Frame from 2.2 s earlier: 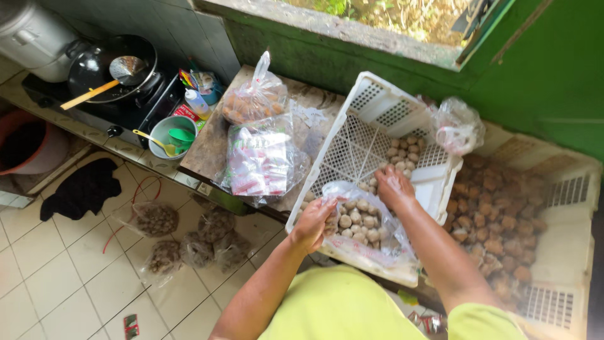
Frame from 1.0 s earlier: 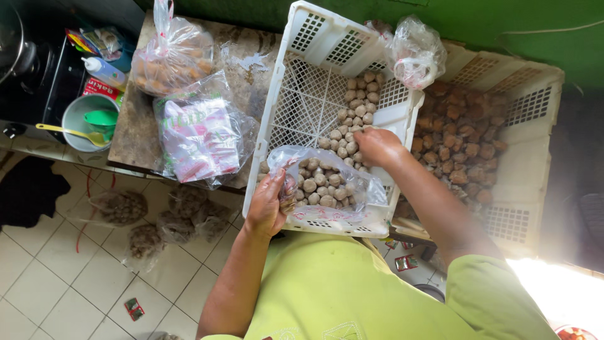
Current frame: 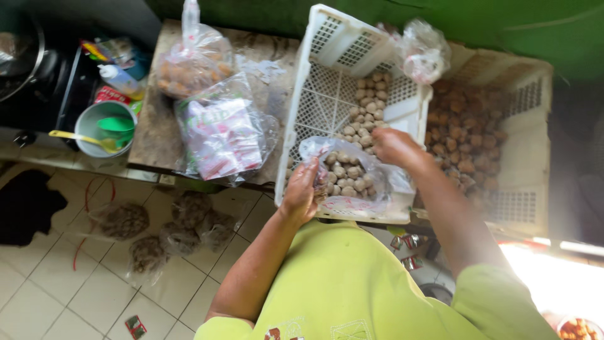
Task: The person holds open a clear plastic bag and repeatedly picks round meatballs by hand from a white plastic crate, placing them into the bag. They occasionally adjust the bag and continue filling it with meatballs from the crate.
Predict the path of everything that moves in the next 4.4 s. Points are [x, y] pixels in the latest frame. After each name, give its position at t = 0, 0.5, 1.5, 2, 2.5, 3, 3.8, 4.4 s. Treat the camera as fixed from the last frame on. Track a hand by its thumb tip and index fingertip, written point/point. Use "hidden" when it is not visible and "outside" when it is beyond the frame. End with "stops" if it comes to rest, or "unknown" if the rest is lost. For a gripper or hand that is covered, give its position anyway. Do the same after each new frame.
clear plastic bag of meatballs: [347, 177] [343, 178] [337, 173] [340, 178] [342, 178] [343, 178] [340, 182] [335, 188]
left hand: [314, 160]/[323, 158] [312, 164]/[321, 164] [318, 158]/[328, 152] [308, 165]/[316, 166] [309, 165]/[319, 163] [308, 168]/[316, 161] [301, 174]/[311, 169] [298, 178]/[308, 172]
right hand: [374, 146]/[371, 137] [385, 120]/[382, 113] [366, 177]/[354, 164] [391, 124]/[386, 119] [372, 144]/[370, 135] [367, 129]/[361, 126] [376, 164]/[367, 159] [357, 169]/[349, 157]

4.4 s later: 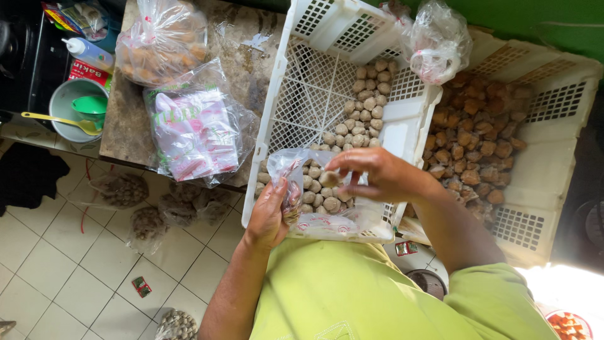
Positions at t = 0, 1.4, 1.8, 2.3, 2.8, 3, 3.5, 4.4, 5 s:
clear plastic bag of meatballs: [323, 192] [329, 181] [328, 181] [325, 183] stops
left hand: [282, 180]/[294, 172] [290, 169]/[303, 156] [290, 167]/[301, 158] [285, 171]/[297, 158] [284, 173]/[296, 167] [283, 177]/[295, 168] [281, 175]/[294, 162] [284, 171]/[298, 158] [292, 178]/[303, 164]
right hand: [346, 177]/[338, 162] [374, 115]/[371, 108] [354, 121]/[353, 113] [390, 85]/[383, 84] [370, 101]/[372, 90] [345, 167]/[335, 155] [368, 119]/[357, 112] [348, 107]/[343, 101] [342, 140]/[336, 133]

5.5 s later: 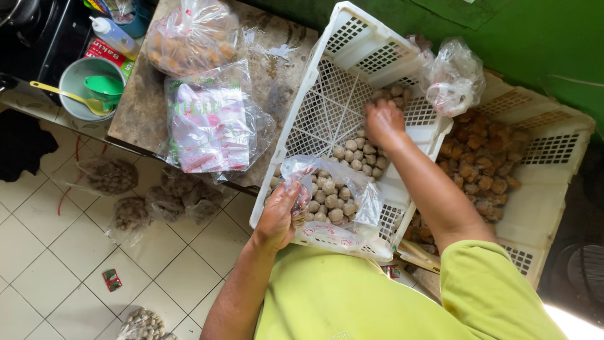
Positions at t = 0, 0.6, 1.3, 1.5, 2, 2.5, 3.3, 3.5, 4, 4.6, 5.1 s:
clear plastic bag of meatballs: [330, 198] [350, 190] [339, 195] [336, 193] [333, 198] [329, 197] [336, 198] [336, 198] [325, 210] [336, 197] [333, 195]
left hand: [296, 185]/[307, 172] [321, 168]/[321, 160] [310, 174]/[319, 174] [308, 176]/[316, 173] [296, 185]/[303, 185] [296, 184]/[305, 181] [305, 181]/[322, 168] [301, 180]/[318, 167] [297, 183]/[312, 176] [292, 180]/[307, 172] [289, 179]/[307, 168]
right hand: [367, 120]/[367, 104] [368, 149]/[365, 136] [367, 117]/[380, 102] [365, 117]/[362, 99] [353, 138]/[346, 128] [367, 113]/[368, 101] [383, 135]/[387, 125] [366, 136]/[371, 126] [331, 196]/[323, 189] [399, 101]/[404, 90] [379, 136]/[379, 125]

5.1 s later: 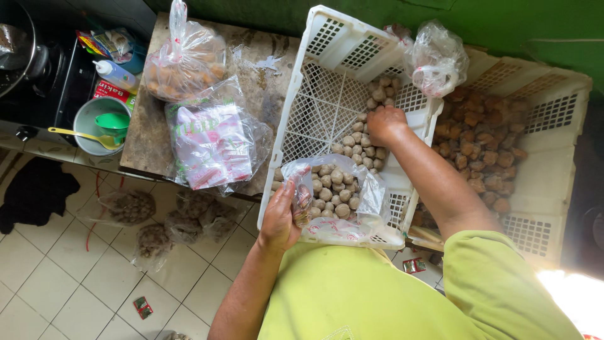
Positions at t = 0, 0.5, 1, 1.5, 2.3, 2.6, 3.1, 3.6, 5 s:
clear plastic bag of meatballs: [334, 192] [340, 192] [340, 194] [339, 192] [337, 205] [336, 197] [339, 195] [338, 199] [340, 192]
left hand: [289, 182]/[305, 170] [299, 184]/[316, 171] [302, 185]/[318, 172] [300, 183]/[312, 176] [312, 202]/[316, 209] [298, 180]/[309, 178] [308, 179]/[326, 172] [306, 185]/[321, 175] [298, 179]/[315, 170]
right hand: [374, 130]/[373, 119] [381, 119]/[381, 96] [369, 132]/[363, 117] [367, 127]/[361, 122] [336, 172]/[334, 166] [354, 188]/[347, 182] [346, 130]/[340, 119] [348, 182]/[341, 174] [371, 143]/[359, 136]

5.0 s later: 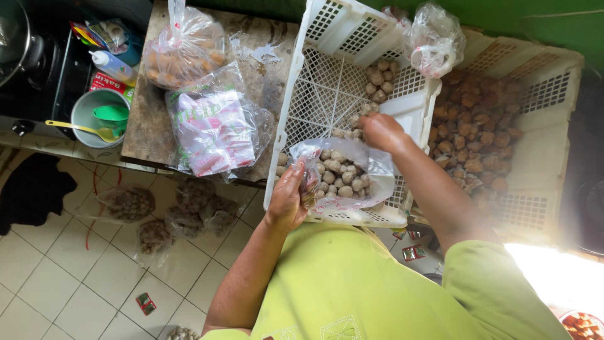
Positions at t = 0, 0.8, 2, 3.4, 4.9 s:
clear plastic bag of meatballs: [342, 176] [337, 184] [338, 180] [331, 180] [340, 138]
left hand: [300, 165]/[317, 155] [323, 210]/[311, 220] [329, 194]/[322, 208] [338, 227]/[341, 220] [297, 129]/[311, 125]
right hand: [369, 129]/[357, 123] [363, 127]/[359, 119] [357, 129]/[351, 118] [334, 138]/[335, 132] [379, 134]/[384, 118]

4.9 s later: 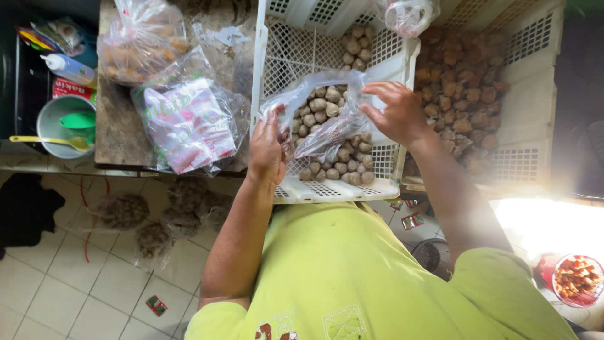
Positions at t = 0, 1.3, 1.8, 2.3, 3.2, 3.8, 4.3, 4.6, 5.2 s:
clear plastic bag of meatballs: [319, 115] [322, 105] [333, 107] [324, 105] [314, 108] [315, 111] stops
left hand: [272, 111]/[288, 105] [289, 107]/[300, 91] [296, 114]/[308, 97] [296, 117]/[296, 88] [291, 133]/[289, 94] [295, 129]/[295, 90] stops
right hand: [360, 106]/[362, 88] [360, 147]/[360, 138] [373, 138]/[369, 134] [342, 169]/[339, 157] [339, 160]/[331, 148] [350, 146]/[344, 141] [362, 151]/[362, 142] [346, 159]/[341, 156] [339, 157]/[335, 154]

